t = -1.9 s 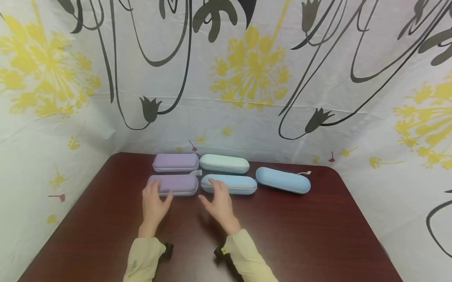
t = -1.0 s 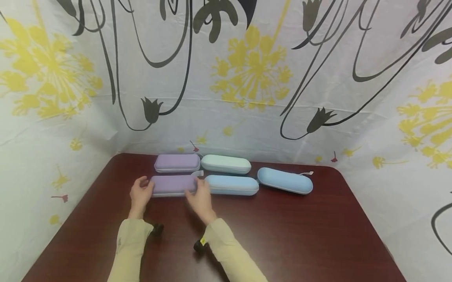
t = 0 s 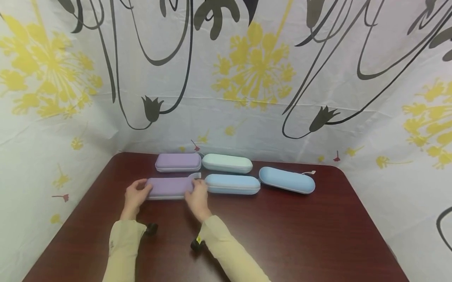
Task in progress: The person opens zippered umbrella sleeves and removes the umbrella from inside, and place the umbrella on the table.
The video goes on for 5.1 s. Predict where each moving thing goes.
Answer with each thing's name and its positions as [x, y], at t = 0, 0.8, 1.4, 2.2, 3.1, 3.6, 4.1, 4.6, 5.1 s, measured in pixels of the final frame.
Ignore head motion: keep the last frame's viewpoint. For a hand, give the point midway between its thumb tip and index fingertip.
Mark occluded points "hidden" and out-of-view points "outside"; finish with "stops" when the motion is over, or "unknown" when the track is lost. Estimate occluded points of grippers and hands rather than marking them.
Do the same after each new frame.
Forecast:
purple zippered umbrella case: [169, 188] [170, 201] [189, 212] [220, 218] [226, 221] stops
left hand: [152, 183] [154, 197] [170, 206] [199, 216] [207, 219] stops
right hand: [194, 187] [197, 200] [215, 212] [247, 220] [256, 212] [252, 211] [251, 213] [250, 210] [254, 209]

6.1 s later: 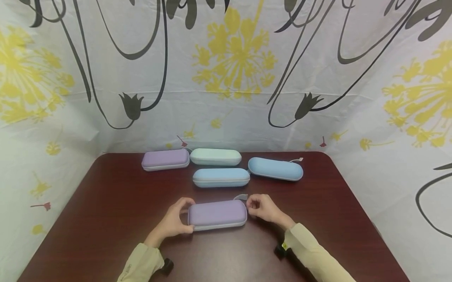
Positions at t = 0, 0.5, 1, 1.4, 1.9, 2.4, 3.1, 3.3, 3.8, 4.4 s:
left hand: [198, 215] [202, 217] [202, 217] [202, 219] [204, 224] [205, 227] [206, 232] [207, 232] [211, 233] [217, 236]
right hand: [252, 209] [253, 210] [254, 217] [251, 220] [246, 223] [241, 226] [240, 226] [237, 228] [233, 235] [236, 236]

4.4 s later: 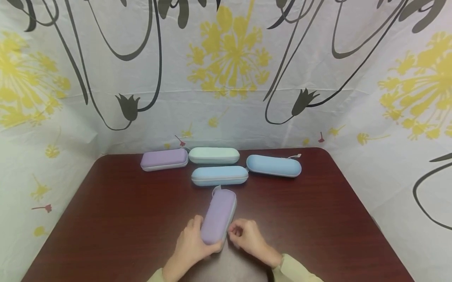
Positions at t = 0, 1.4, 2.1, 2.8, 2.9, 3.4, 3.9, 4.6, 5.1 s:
left hand: [216, 233] [225, 200] [214, 201] [208, 205] [207, 206] [206, 209] [206, 212] [207, 218] [207, 220]
right hand: [235, 233] [236, 233] [239, 232] [248, 231] [250, 231] [254, 231] [255, 233] [255, 232] [251, 232]

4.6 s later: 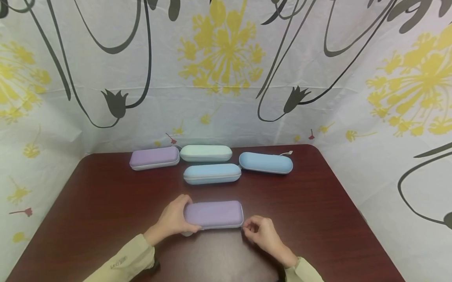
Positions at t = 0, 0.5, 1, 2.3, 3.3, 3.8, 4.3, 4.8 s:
left hand: [200, 217] [200, 219] [200, 220] [197, 218] [197, 219] [196, 218] [195, 210] [199, 198]
right hand: [249, 229] [245, 230] [240, 231] [225, 233] [216, 235] [236, 210] [237, 215] [237, 230]

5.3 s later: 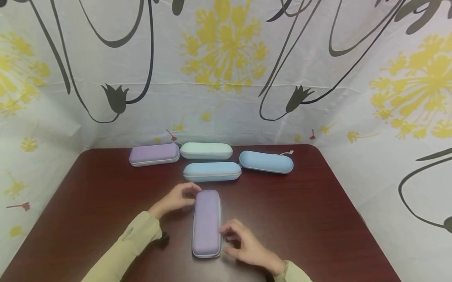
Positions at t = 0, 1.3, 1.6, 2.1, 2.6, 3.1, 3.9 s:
purple zippered umbrella case: [207, 222] [207, 224] [204, 224] [202, 223] [199, 223] stops
left hand: [202, 196] [212, 212] [203, 217] [194, 217] [192, 219] stops
right hand: [227, 239] [226, 213] [227, 214] [226, 212] [217, 207] [206, 205] [207, 204]

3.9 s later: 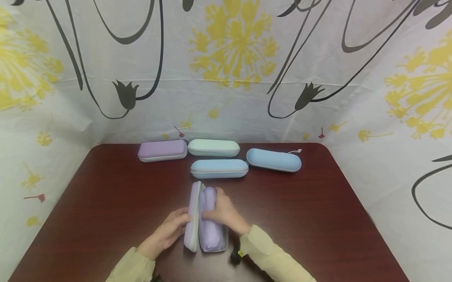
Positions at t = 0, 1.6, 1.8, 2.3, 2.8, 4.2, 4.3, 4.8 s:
purple zippered umbrella case: [202, 219] [176, 212] [158, 211] [121, 217] [84, 222] [82, 223] stops
folded purple umbrella: [210, 219] [266, 210] [282, 213] [323, 228] [337, 237] [346, 238] stops
left hand: [198, 214] [168, 209] [148, 208] unknown
right hand: [214, 201] [274, 193] [290, 196] [332, 212] [345, 219] [348, 220] stops

